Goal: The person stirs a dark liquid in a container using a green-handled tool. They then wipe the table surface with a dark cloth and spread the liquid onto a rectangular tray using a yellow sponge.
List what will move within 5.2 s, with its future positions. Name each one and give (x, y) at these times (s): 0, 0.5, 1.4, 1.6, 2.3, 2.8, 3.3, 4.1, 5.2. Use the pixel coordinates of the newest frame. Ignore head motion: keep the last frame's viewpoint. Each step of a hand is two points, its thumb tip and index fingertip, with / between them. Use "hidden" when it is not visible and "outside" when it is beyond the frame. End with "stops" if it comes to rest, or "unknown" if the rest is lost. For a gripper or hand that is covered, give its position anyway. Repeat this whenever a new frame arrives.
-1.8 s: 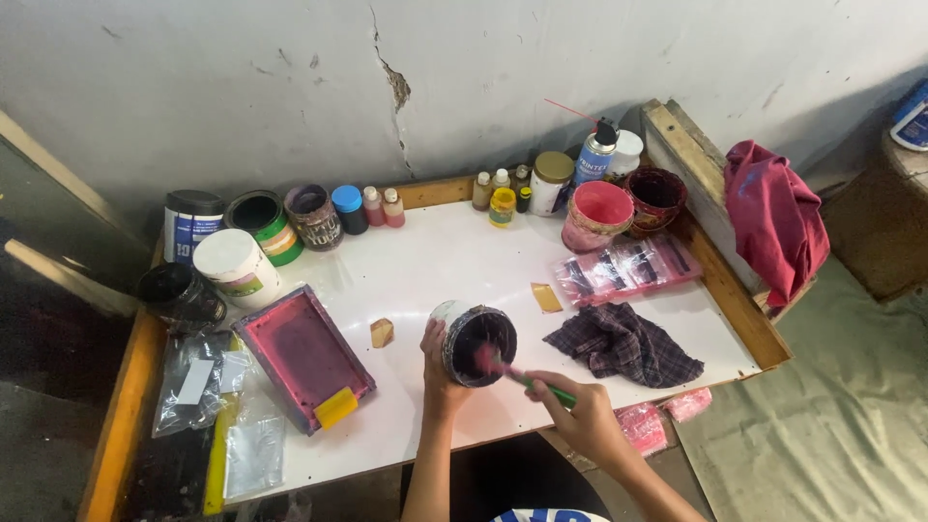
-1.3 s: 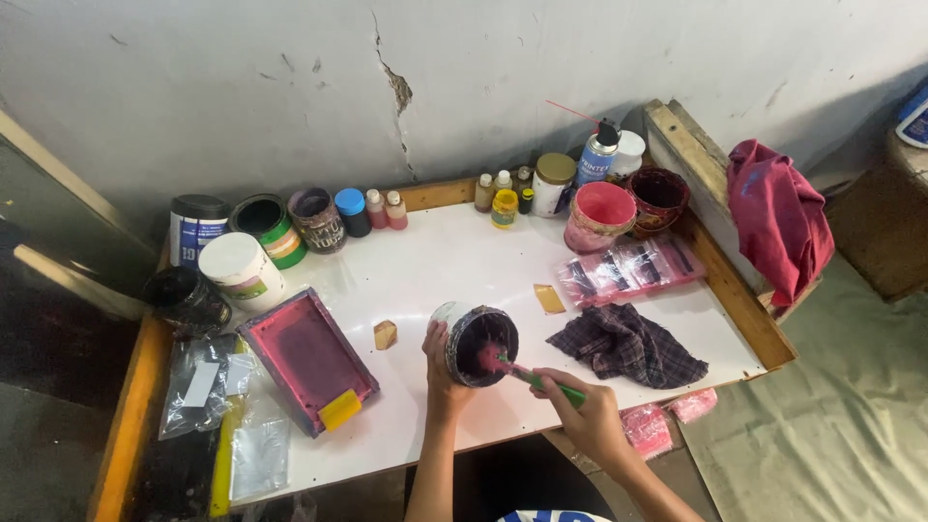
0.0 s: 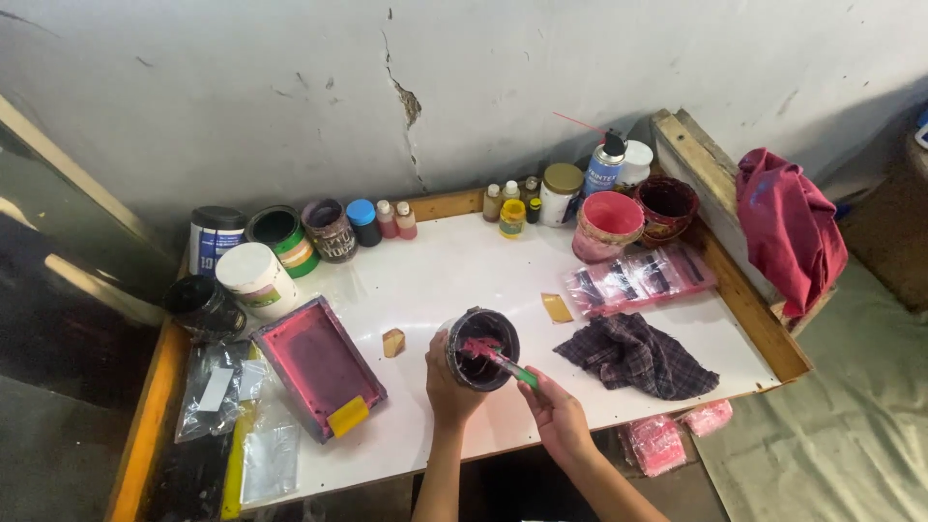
white tub of dark ink: (481, 349) (478, 346) (466, 343) (466, 343) (464, 343) (464, 343) (466, 340) (480, 345) (482, 351)
green-handled spatula: (508, 365) (511, 368) (504, 359) (502, 360) (525, 350) (524, 350) (527, 362) stops
right hand: (541, 378)/(528, 369) (556, 387)/(542, 376) (552, 384)/(536, 373) (551, 383)/(535, 374) (566, 381)/(555, 367) (564, 384)/(554, 370) (555, 384)/(546, 368) (552, 389)/(543, 372) (539, 385)/(533, 366)

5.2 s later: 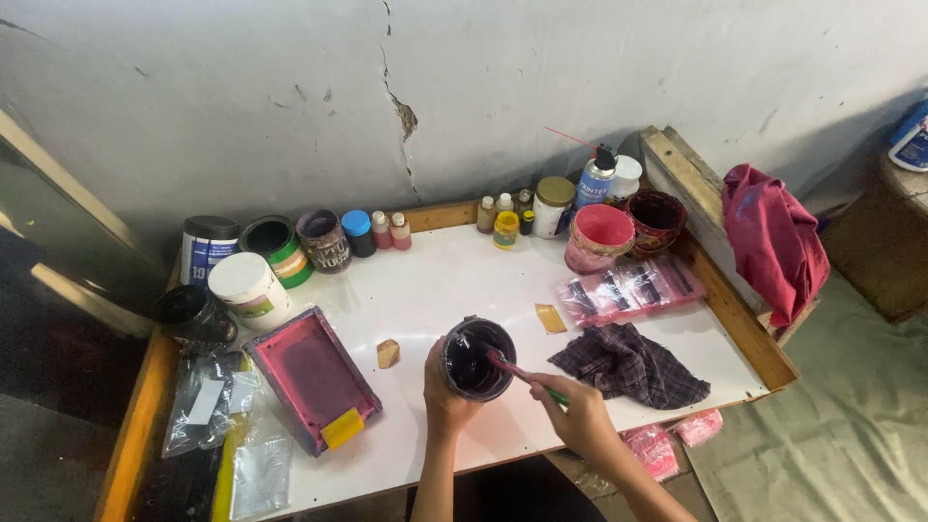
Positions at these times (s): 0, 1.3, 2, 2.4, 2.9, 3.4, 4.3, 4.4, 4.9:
white tub of dark ink: (477, 360) (468, 378) (475, 377) (465, 365) (482, 379) (475, 372) (468, 357) (466, 355) (473, 360)
green-handled spatula: (522, 374) (442, 347) (438, 346) (462, 356) (459, 362) (475, 336) (488, 348) (486, 340) (487, 384)
left hand: (498, 376)/(445, 344) (487, 403)/(445, 350) (490, 406)/(452, 354) (487, 397)/(445, 347) (493, 412)/(453, 350) (493, 405)/(448, 348) (495, 380)/(437, 337) (494, 379)/(428, 336) (496, 388)/(438, 341)
right hand: (534, 393)/(528, 374) (443, 344)/(438, 349) (429, 335)/(429, 340) (471, 353)/(458, 361) (457, 365)/(452, 372) (466, 329)/(460, 329) (507, 359)/(487, 348) (506, 353)/(489, 341) (504, 403)/(489, 392)

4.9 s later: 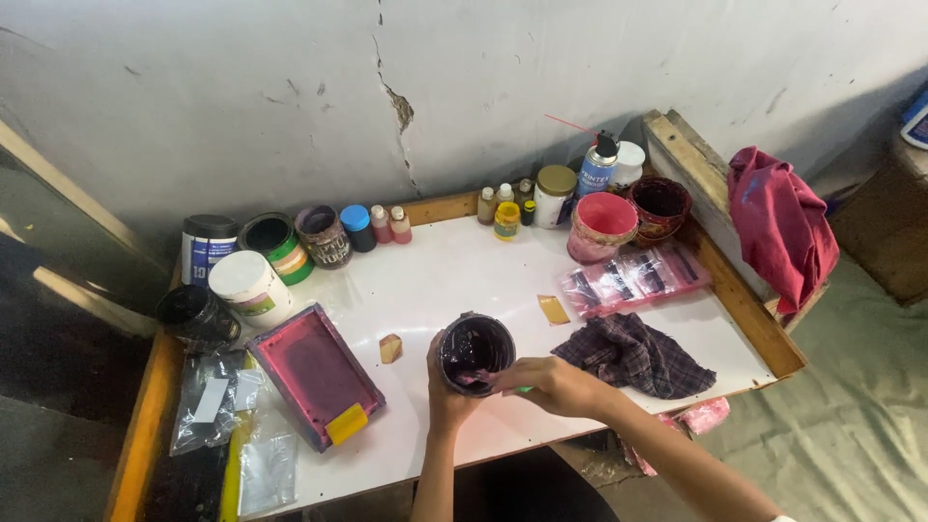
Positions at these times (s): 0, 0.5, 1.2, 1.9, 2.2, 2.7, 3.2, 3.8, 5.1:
white tub of dark ink: (476, 355) (479, 358) (491, 361) (483, 356) (478, 355) (471, 350) (456, 346) (461, 348) (464, 344)
green-handled spatula: (490, 380) (505, 389) (523, 365) (520, 391) (501, 376) (506, 372) (520, 356) (521, 346) (514, 366)
left hand: (500, 383)/(440, 337) (502, 385)/(443, 336) (507, 386)/(461, 345) (499, 375)/(454, 348) (500, 375)/(447, 346) (501, 370)/(439, 336) (488, 366)/(427, 337) stops
right hand: (508, 398)/(492, 388) (518, 405)/(501, 395) (535, 377)/(517, 362) (545, 398)/(536, 391) (536, 393)/(523, 386) (552, 391)/(538, 382) (569, 381)/(555, 371) (568, 374)/(553, 363) (541, 393)/(531, 374)

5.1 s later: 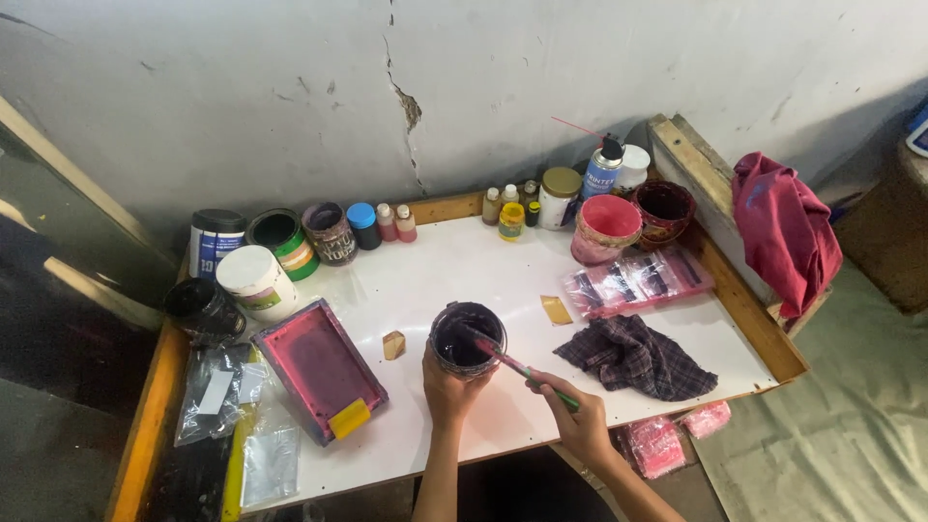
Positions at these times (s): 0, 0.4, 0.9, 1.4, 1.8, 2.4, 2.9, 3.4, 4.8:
white tub of dark ink: (467, 342) (468, 343) (465, 326) (450, 256) (443, 215) stops
green-handled spatula: (516, 365) (510, 355) (459, 214) stops
dark plaid cloth: (635, 357) (635, 357) (636, 355) (541, 379) (504, 313) (467, 308) (493, 344) (493, 355) (481, 364)
left hand: (496, 365)/(438, 333) (497, 365)/(442, 332) (498, 348)/(436, 316) (471, 276)/(435, 279) (443, 267)/(437, 265) (450, 325)/(438, 319) (469, 341)/(456, 335) (466, 351)/(460, 340) (449, 354)/(451, 351)
right hand: (543, 391)/(534, 373) (530, 361)/(526, 347) (611, 340)/(636, 329) (515, 395)/(521, 386) (491, 319)/(484, 308) (451, 325)/(444, 309) (499, 326)/(473, 335) (478, 364)/(462, 363) (457, 393)/(449, 374)

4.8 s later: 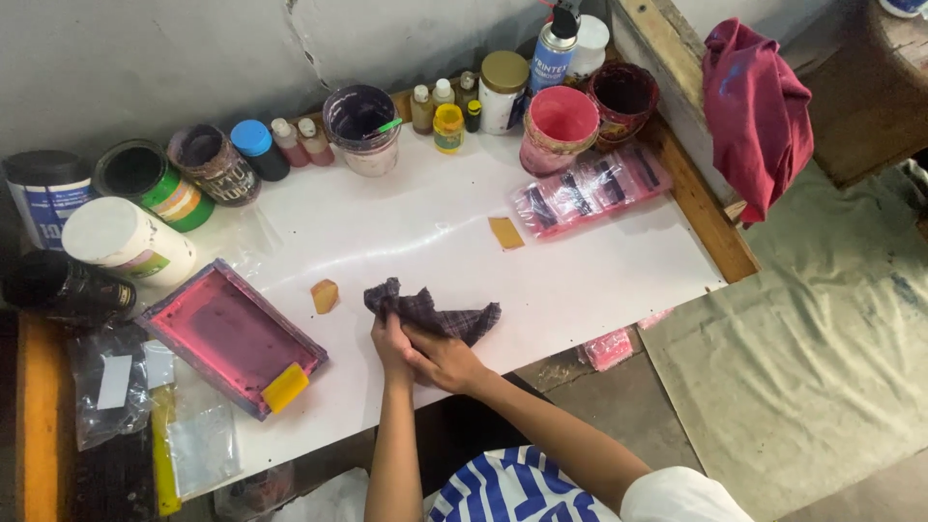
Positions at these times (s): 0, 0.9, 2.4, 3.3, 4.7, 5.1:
dark plaid cloth: (429, 316) (418, 296) (438, 252) (368, 262) (378, 258) (417, 288)
left hand: (394, 301)/(396, 294) (394, 316)/(379, 303) (385, 318)/(377, 307) (391, 315)/(390, 307) (400, 321)/(390, 306) (398, 323)/(381, 302)
right hand: (406, 351)/(394, 328) (381, 292)/(378, 253) (439, 220)/(479, 192) (311, 237)/(300, 207) (337, 214)/(336, 189) (405, 269)/(405, 236)

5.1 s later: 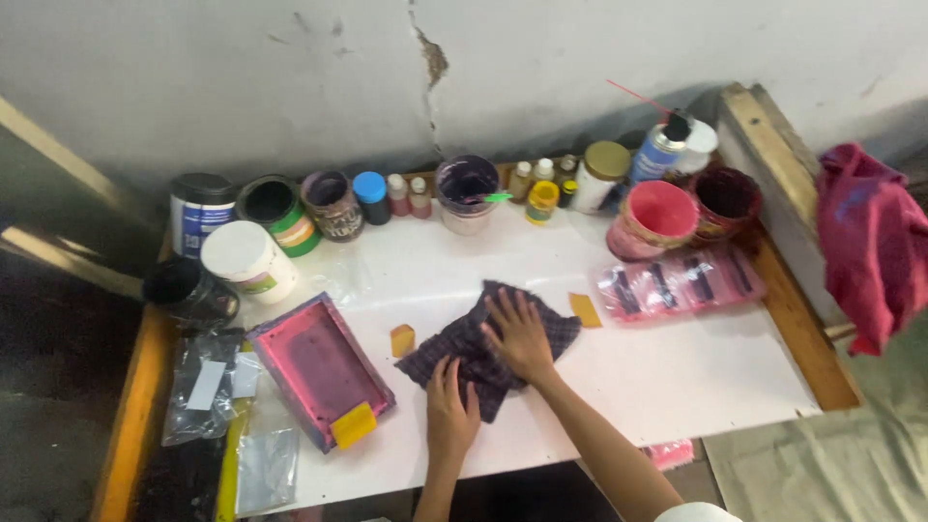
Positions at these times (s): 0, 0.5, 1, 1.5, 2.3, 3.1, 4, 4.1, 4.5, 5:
dark plaid cloth: (487, 349) (564, 400) (711, 387) (738, 369) stops
clear plastic sheet: (342, 276) (342, 276) (342, 276) (342, 276) (359, 284) (486, 311) (479, 315) (483, 315) (489, 313) (488, 291)
left hand: (470, 384)/(457, 360) (463, 390)/(470, 380) (471, 393)/(474, 383) (468, 391)/(472, 380) (460, 387)/(463, 378) (485, 351)/(468, 335) (483, 353)/(457, 337) (483, 354)/(456, 338) (488, 356)/(466, 340) (488, 338)/(460, 317)
right hand: (482, 330)/(487, 298) (544, 407)/(538, 378) (688, 389)/(684, 355) (663, 341)/(653, 332) (384, 285)/(385, 271) (494, 338)/(491, 327) (498, 346)/(506, 325) (522, 329)/(551, 309) (518, 330)/(538, 308) (527, 311)/(538, 291)

